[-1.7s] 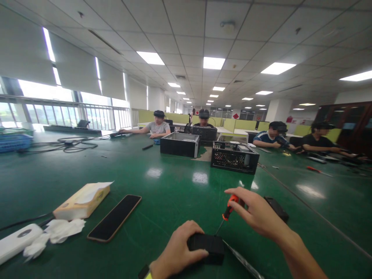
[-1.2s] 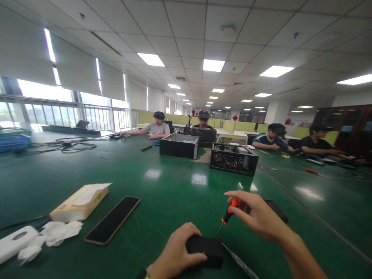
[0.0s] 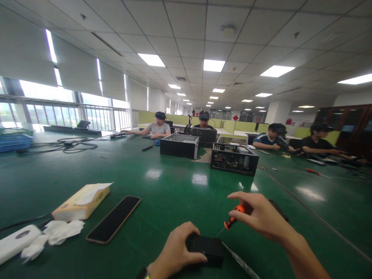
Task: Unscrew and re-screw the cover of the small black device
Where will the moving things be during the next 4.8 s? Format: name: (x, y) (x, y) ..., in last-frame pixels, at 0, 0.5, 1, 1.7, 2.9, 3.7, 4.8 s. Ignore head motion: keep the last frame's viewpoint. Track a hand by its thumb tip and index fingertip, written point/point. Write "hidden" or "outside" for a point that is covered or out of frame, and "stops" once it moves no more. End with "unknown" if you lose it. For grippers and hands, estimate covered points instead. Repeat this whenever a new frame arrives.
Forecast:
orange and black screwdriver: (230, 222) (228, 217) (232, 223) (231, 222) (228, 219) (230, 222) (221, 227)
right hand: (231, 211)/(227, 202) (232, 210)/(227, 202) (232, 211)/(228, 204) (232, 212)/(228, 204) (233, 211)/(227, 201) (233, 212)/(227, 199) (223, 215)/(223, 214)

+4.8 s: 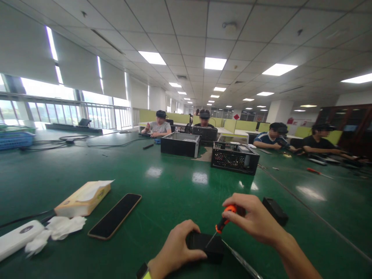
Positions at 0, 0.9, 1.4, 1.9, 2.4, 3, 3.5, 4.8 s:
orange and black screwdriver: (221, 225) (221, 228) (221, 228) (223, 231) (221, 229) (223, 233) (220, 230) (223, 233)
right hand: (223, 213)/(224, 212) (226, 222)/(218, 207) (226, 224)/(219, 211) (226, 223)/(219, 209) (227, 225)/(219, 211) stops

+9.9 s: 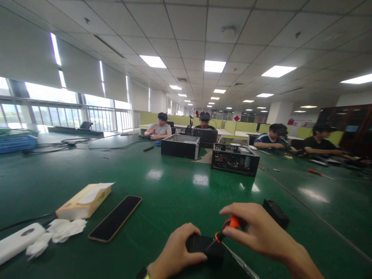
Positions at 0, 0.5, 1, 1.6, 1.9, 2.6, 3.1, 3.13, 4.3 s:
orange and black screwdriver: (221, 234) (222, 230) (227, 219) (226, 218) (226, 218) (227, 224) (220, 222) (220, 222) (218, 227)
right hand: (227, 232)/(220, 219) (229, 224)/(223, 216) (231, 213)/(228, 209) (231, 213)/(225, 205) (231, 215)/(224, 203) (226, 211)/(227, 209) (221, 211)/(221, 209) (221, 211)/(222, 209) (220, 219)/(218, 214)

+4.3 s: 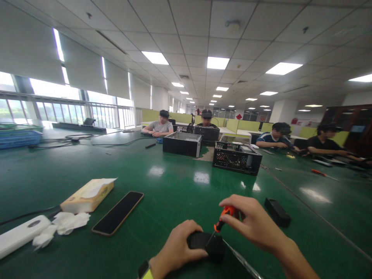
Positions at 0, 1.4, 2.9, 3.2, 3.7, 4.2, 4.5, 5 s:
orange and black screwdriver: (220, 224) (220, 226) (233, 222) stops
clear-handled tester screwdriver: (244, 261) (244, 261) (247, 250) (234, 258) (235, 252) (231, 250) (233, 243) (231, 244)
right hand: (222, 217)/(219, 211) (225, 223)/(221, 218) (256, 261)/(256, 257) (245, 266)/(248, 262) (245, 259)/(249, 260) (237, 255)/(240, 257) (238, 247)/(242, 250) (234, 243)/(236, 250)

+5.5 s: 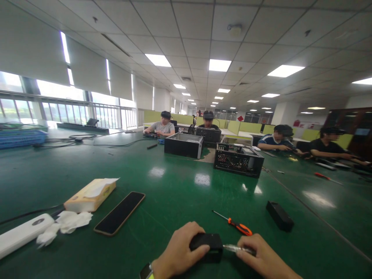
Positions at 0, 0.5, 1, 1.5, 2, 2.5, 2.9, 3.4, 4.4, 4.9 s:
clear-handled tester screwdriver: (232, 248) (231, 252) (232, 246) (230, 252) (223, 244) stops
small black device with cover: (206, 245) (205, 243) (204, 238) (204, 240) (214, 258) (211, 257) (211, 257) (210, 258) (210, 256) hidden
left hand: (207, 248)/(206, 239) (206, 247)/(205, 237) (206, 241)/(204, 232) (205, 247)/(203, 234) (212, 273)/(212, 249) (209, 273)/(210, 242) (209, 277)/(209, 241) (208, 278)/(207, 247) (207, 267)/(205, 237) (202, 236)/(201, 229)
right hand: (236, 252)/(240, 259) (229, 256)/(234, 267) (231, 251)/(237, 267) (233, 252)/(238, 260) (216, 276)/(213, 247) (215, 273)/(216, 257) (219, 274)/(219, 257) outside/(214, 258) (218, 276)/(215, 255) unknown

